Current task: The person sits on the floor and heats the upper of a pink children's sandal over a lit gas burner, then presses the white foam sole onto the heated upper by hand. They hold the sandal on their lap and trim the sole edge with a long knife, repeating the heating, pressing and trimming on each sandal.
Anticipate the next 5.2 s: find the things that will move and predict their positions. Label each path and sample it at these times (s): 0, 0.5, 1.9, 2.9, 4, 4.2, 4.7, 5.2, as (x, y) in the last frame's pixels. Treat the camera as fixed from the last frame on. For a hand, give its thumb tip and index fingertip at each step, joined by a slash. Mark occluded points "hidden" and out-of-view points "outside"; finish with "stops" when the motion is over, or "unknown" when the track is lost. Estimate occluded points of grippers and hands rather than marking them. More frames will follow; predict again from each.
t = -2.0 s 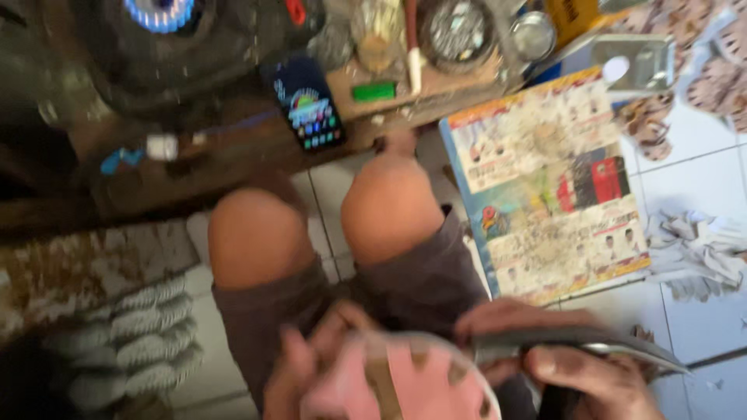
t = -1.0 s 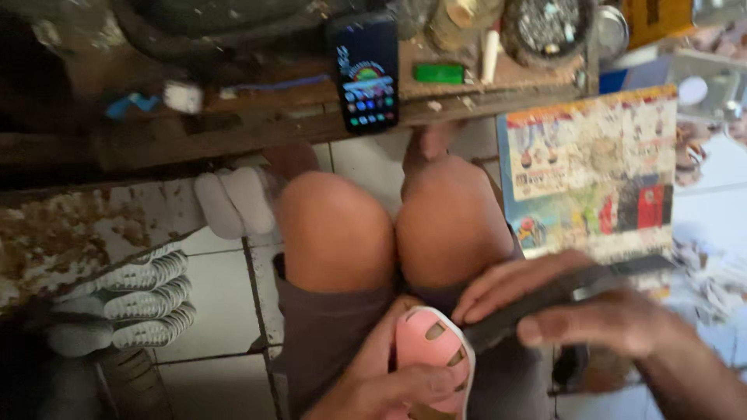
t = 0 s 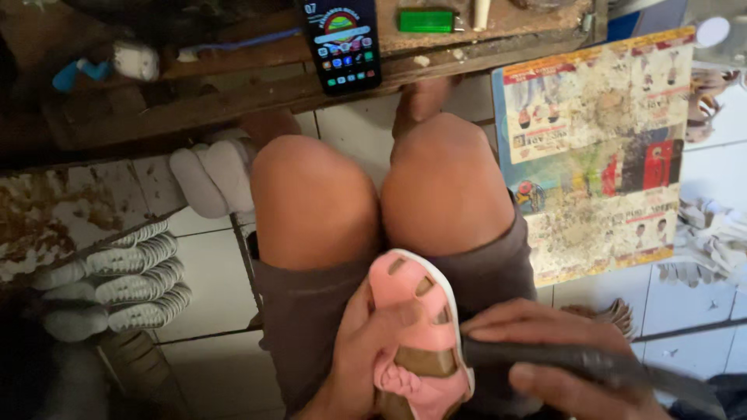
pink sandal with white sole: (418, 338) (412, 339) (412, 327) (415, 329) (435, 319) (442, 323) (449, 325) (380, 289)
black cobbler's hammer: (584, 364) (562, 396) (588, 350) (588, 326) (625, 294) (632, 289) (594, 235) (555, 328)
left hand: (410, 307)/(421, 275) (402, 301)/(413, 267) (428, 316)/(423, 272) (437, 317)/(425, 278) (465, 352)/(435, 292) (461, 352)/(441, 286) (470, 353)/(439, 301) (387, 296)/(323, 220)
right hand: (524, 383)/(487, 346) (502, 388)/(482, 346) (500, 334)/(485, 295) (505, 330)/(475, 297) (542, 327)/(497, 296) (543, 330)/(493, 305) (515, 324)/(499, 311) (539, 335)/(487, 289)

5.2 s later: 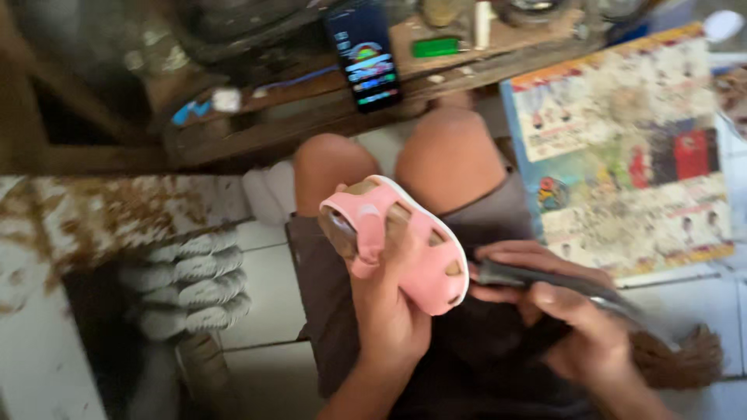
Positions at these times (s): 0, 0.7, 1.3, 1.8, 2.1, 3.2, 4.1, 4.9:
pink sandal with white sole: (394, 243) (402, 213) (394, 220) (391, 237) (392, 244) (403, 261) (413, 264) (425, 271)
black cobbler's hammer: (566, 289) (579, 276) (568, 298) (576, 282) (573, 275) (582, 297) (578, 275) (584, 232)
left hand: (396, 239)/(351, 193) (403, 182)/(399, 173) (409, 203)/(343, 166) (422, 242)/(353, 193) (422, 256)/(340, 202) (393, 262)/(395, 203) (416, 276)/(431, 226) (446, 301)/(451, 246)
right hand: (547, 292)/(502, 262) (536, 272)/(504, 240) (523, 301)/(488, 269) (513, 290)/(486, 266) (520, 289)/(483, 272) (507, 317)/(487, 291) (504, 300)/(486, 283) (516, 273)/(494, 251)

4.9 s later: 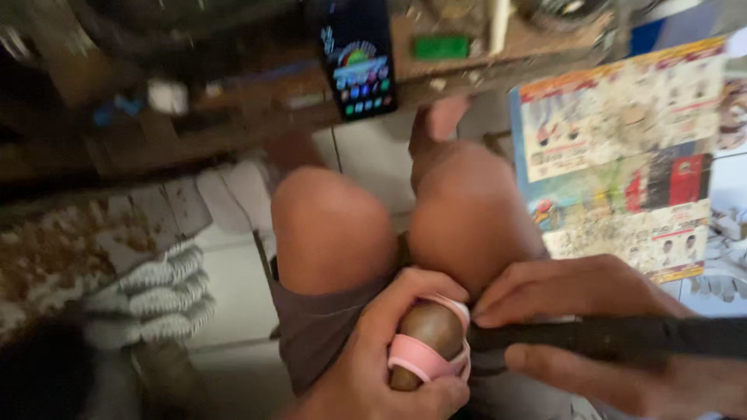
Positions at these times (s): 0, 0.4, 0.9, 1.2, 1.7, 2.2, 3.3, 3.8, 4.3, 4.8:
pink sandal with white sole: (430, 344) (482, 373) (509, 318) (513, 368) outside (427, 276) (460, 405) (399, 369) (449, 353) (468, 342)
black cobbler's hammer: (624, 336) (567, 196) (579, 210) stops
left hand: (458, 391)/(457, 308) outside/(457, 272) (577, 414)/(513, 242) outside/(540, 302) outside/(519, 398) (426, 275)/(432, 205) outside/(474, 321) (365, 407)/(332, 266) (478, 412)/(407, 342) (504, 410)/(440, 384)
right hand: (536, 360)/(509, 326) (559, 204)/(573, 183) (500, 369)/(569, 294) outside/(582, 300) outside/(473, 329) (459, 335)/(454, 360) (508, 389)/(467, 321) (474, 384)/(411, 302) (479, 396)/(458, 278) (483, 374)/(461, 281)

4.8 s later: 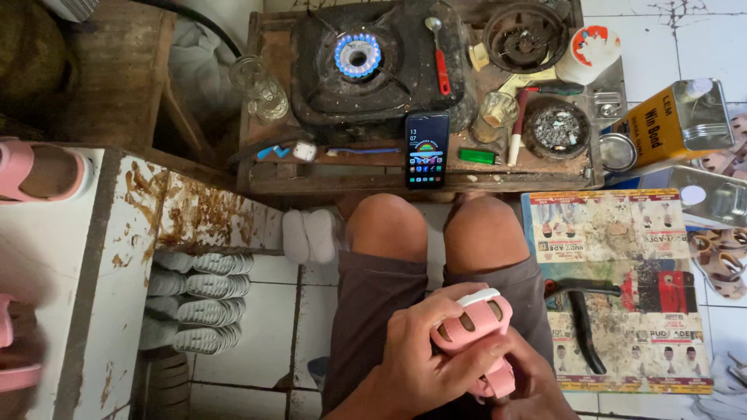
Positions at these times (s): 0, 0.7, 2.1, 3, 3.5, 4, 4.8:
pink sandal with white sole: (476, 341) (641, 303) (547, 254) (349, 318) (229, 357) (53, 252) outside
pink sandal upper on a last: hidden hidden hidden outside (5, 293) (360, 199) (413, 139)
left hand: (498, 343)/(456, 303) (509, 343)/(507, 293) (578, 243)/(572, 238) (390, 300)/(420, 264) (205, 360)/(175, 290) (33, 239)/outside (296, 192)/(291, 178)
right hand: (487, 405)/(474, 325) (666, 314)/(641, 305) (568, 278)/(527, 275) (407, 294)/(365, 246) (62, 318)/outside (353, 155)/(320, 156) (451, 90)/(393, 109)

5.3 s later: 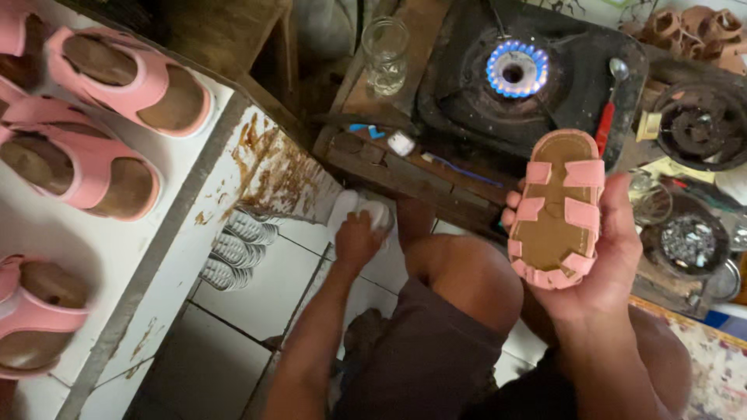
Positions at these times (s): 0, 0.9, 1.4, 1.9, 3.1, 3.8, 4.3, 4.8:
pink sandal upper on a last: (558, 210) (600, 183) (623, 182) (605, 186) (515, 25) outside outside (591, 149)
white foam sole: (373, 217) (428, 79) (530, 32) (475, 21) (461, 28) (454, 72) (440, 82) (460, 126)
left hand: (385, 223)/(369, 213) (418, 127)/(419, 74) (523, 44)/outside (456, 25)/(477, 13) (474, 76)/(443, 29) (444, 53)/(441, 35) (391, 62)/(422, 43) (407, 87)/(452, 70)
right hand: (631, 177)/(557, 163) (674, 164)/(615, 133) (699, 167)/(644, 133) (678, 166)/(616, 136) (501, 22)/(530, 12) (492, 13)/(522, 1) outside (628, 109)/(572, 120)

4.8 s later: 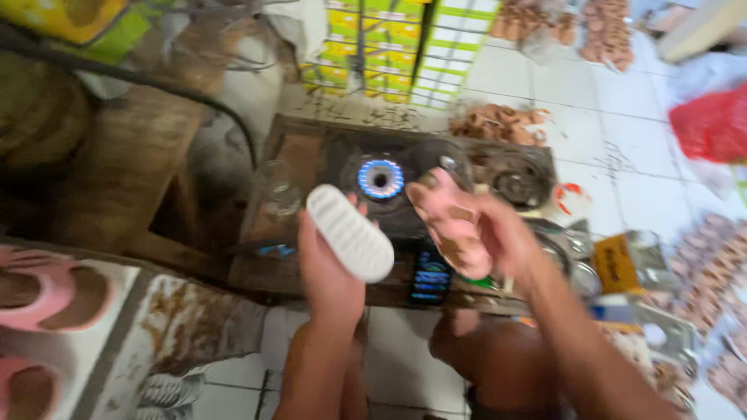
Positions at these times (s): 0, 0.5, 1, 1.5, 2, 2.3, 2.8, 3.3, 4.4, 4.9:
pink sandal upper on a last: (449, 224) outside outside outside outside outside outside outside outside outside
white foam sole: (350, 233) outside outside outside outside outside outside outside outside outside
left hand: (299, 214)/(332, 192) (385, 393)/(418, 356) outside/(432, 406) outside/(430, 398) outside outside outside outside outside outside
right hand: (459, 193)/(431, 205) (513, 419)/(486, 372) outside outside outside outside outside outside outside outside

